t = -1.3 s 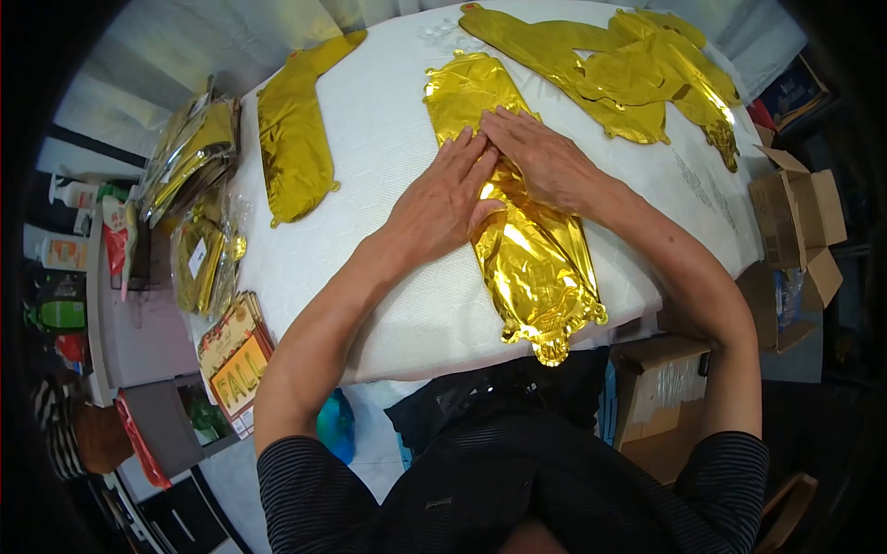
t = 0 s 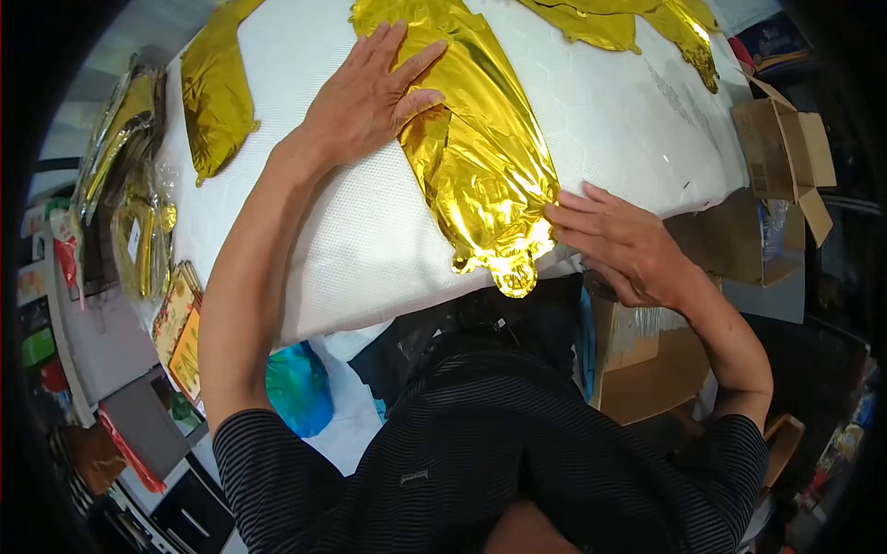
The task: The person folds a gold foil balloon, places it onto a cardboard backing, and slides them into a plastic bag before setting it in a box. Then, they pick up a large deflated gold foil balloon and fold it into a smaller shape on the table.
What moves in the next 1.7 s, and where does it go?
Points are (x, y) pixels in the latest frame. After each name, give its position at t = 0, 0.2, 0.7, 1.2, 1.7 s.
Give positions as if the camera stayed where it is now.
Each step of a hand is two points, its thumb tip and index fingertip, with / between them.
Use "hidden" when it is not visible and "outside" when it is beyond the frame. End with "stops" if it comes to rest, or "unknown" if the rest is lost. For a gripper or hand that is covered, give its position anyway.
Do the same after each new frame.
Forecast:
right hand: (595, 250)/(561, 224) (603, 223)/(573, 196) (482, 291)/(432, 211) (586, 275)/(560, 238) (561, 151)/(521, 134)

